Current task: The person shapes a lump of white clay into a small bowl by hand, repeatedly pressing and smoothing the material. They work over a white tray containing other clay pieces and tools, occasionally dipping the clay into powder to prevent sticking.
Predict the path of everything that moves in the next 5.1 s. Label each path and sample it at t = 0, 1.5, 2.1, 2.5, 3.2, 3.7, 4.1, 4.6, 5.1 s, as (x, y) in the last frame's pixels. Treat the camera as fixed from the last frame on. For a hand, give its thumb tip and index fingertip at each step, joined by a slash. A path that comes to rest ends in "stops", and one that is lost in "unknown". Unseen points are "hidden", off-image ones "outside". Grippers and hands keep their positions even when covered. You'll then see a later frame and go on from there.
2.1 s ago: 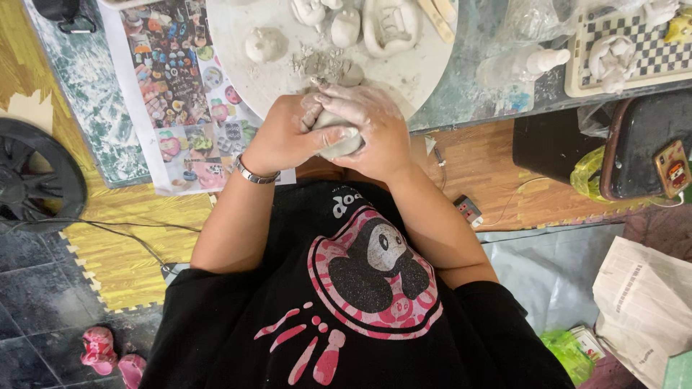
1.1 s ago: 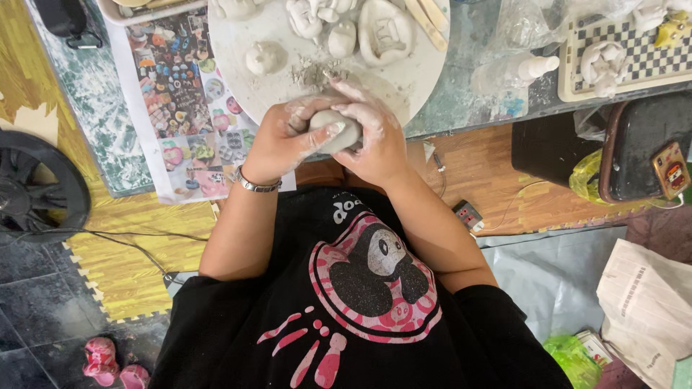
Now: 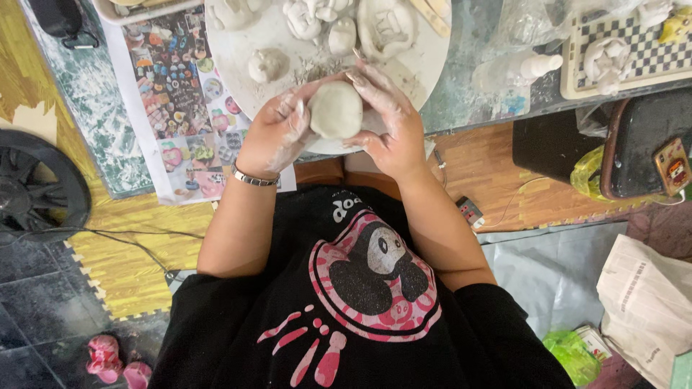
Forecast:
palm-sized lump of white clay: (335, 110) (328, 106) (330, 116) (335, 131) (346, 138) (345, 147) (341, 144) stops
left hand: (303, 112)/(339, 81) (316, 89)/(329, 81) (331, 103)/(336, 93) (342, 118)/(348, 105) (332, 154)/(333, 70) (328, 131)/(326, 78) (331, 138)/(325, 74) (323, 134)/(331, 86) (326, 131)/(328, 83)
right hand: (341, 136)/(360, 78) (326, 145)/(349, 76) (325, 152)/(351, 78) (325, 164)/(333, 99) (329, 174)/(338, 106) (328, 176)/(325, 119) (326, 174)/(326, 116) (326, 175)/(327, 105) (326, 179)/(330, 113)

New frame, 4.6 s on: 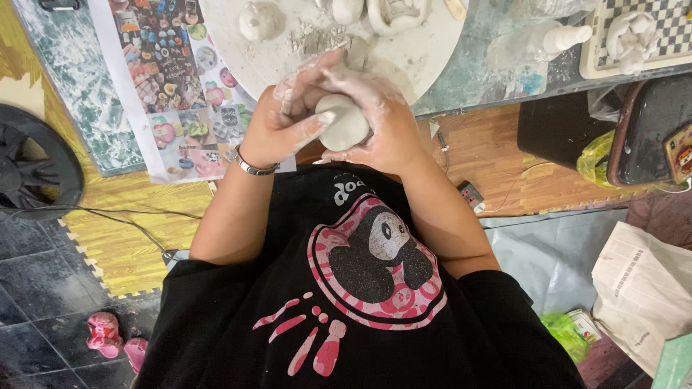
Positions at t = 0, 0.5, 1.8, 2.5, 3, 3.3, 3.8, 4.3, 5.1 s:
palm-sized lump of white clay: (342, 122) (339, 127) (413, 99) (383, 107) (352, 81) (350, 89) (337, 82) (350, 86) (362, 86)
left hand: (322, 115)/(332, 61) (326, 111)/(329, 58) (318, 114)/(335, 79) (363, 119)/(370, 107) (328, 77)/(330, 91) (348, 102)/(341, 65) (336, 80)/(333, 60) (327, 97)/(336, 71) (350, 113)/(349, 85)
right hand: (324, 160)/(327, 83) (324, 164)/(330, 92) (415, 128)/(412, 65) (370, 145)/(403, 63) (383, 88)/(353, 58) (372, 79)/(354, 56) (357, 85)/(343, 55) (334, 95)/(336, 67) (343, 92)/(351, 68)

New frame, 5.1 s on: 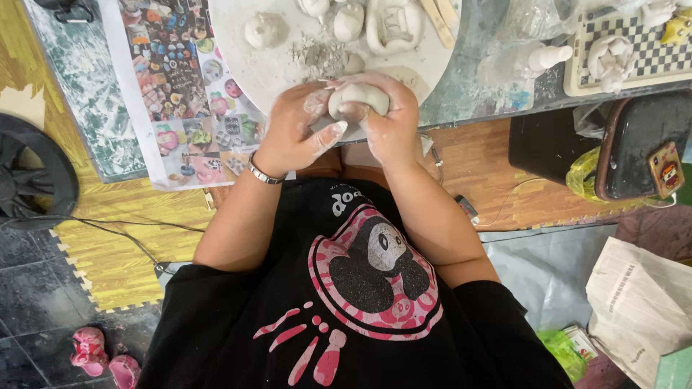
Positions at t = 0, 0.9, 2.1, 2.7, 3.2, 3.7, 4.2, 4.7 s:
palm-sized lump of white clay: (358, 104) (336, 111) (339, 126) (339, 127) (344, 113) (350, 108) (349, 109) (332, 105)
left hand: (346, 128)/(346, 102) (346, 118)/(340, 101) (325, 115)/(326, 105) (336, 106)/(335, 105) (334, 93)/(340, 95) (339, 118)/(339, 93) (337, 121)/(340, 91) (298, 110)/(320, 67)
right hand: (340, 109)/(347, 87) (368, 113)/(332, 64) (355, 99)/(340, 99) (355, 100)/(342, 96) (374, 86)/(350, 71) (347, 110)/(343, 81) (342, 117)/(347, 74) (326, 121)/(342, 68)

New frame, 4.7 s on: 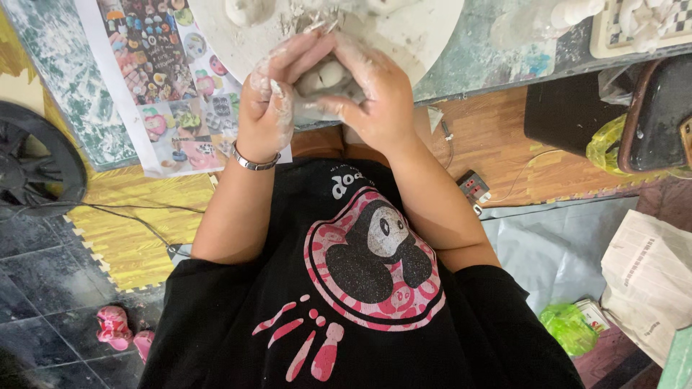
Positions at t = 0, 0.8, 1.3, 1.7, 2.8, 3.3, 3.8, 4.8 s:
palm-sized lump of white clay: (323, 81) (318, 107) (379, 85) (378, 82) (339, 116) (323, 113) (312, 71) (306, 87)
left hand: (283, 88)/(307, 37) (303, 125)/(324, 51) (317, 101)/(322, 57) (329, 103)/(336, 61) (319, 114)/(332, 91) (295, 106)/(311, 85) (277, 57)/(300, 37) (264, 57)/(274, 5)
right hand: (318, 100)/(334, 37) (314, 110)/(312, 78) (355, 94)/(366, 75) (357, 90)/(368, 67) (354, 126)/(359, 97) unknown

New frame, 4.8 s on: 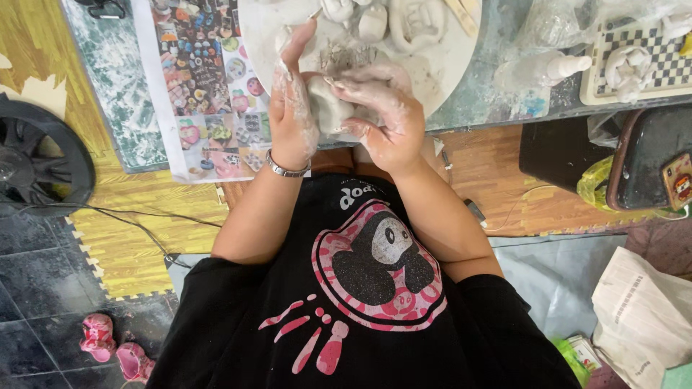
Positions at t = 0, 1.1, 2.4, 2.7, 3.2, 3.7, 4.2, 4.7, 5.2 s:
palm-sized lump of white clay: (330, 105) (347, 109) (341, 97) (343, 89) (342, 80) (354, 92) (352, 95) (347, 102) (345, 100)
left hand: (295, 77)/(306, 34) (319, 71)/(330, 38) (324, 60)/(325, 15) (319, 54)/(319, 7) (317, 52)/(315, 4) (334, 59)/(334, 15) (329, 66)/(327, 20) (329, 73)/(331, 23) (320, 65)/(335, 25)
right hand: (339, 125)/(349, 89) (354, 118)/(358, 77) (344, 162)/(342, 141) (344, 148)/(339, 133) (343, 144)/(336, 130) (348, 117)/(365, 53) (347, 117)/(361, 60) (367, 122)/(369, 70) (350, 123)/(358, 67)

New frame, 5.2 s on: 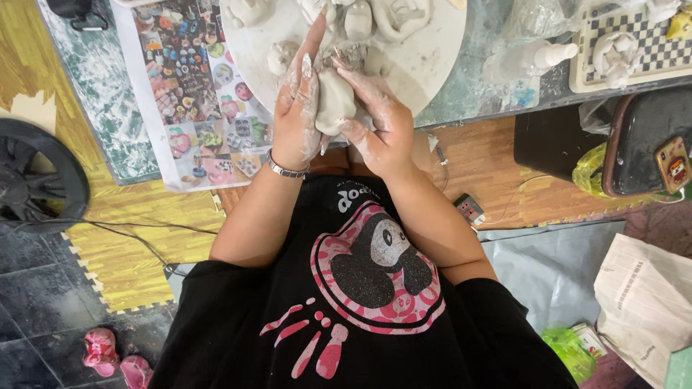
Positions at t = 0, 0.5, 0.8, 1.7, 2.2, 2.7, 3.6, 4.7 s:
palm-sized lump of white clay: (334, 102) (328, 109) (327, 110) (335, 106) (352, 94) (358, 97) (365, 103) (367, 107)
left hand: (307, 68)/(320, 27) (312, 78)/(322, 33) (311, 68)/(329, 33) (317, 73)/(319, 32) (324, 72)/(306, 31) (341, 85)/(323, 36) (351, 108)/(346, 54) (349, 113)/(340, 55)
right hand: (340, 125)/(345, 69) (359, 115)/(342, 79) (332, 129)/(333, 82) (350, 109)/(342, 75) (387, 89)/(360, 59) (367, 89)/(367, 70) (364, 92)/(365, 78) (366, 107)/(360, 87)

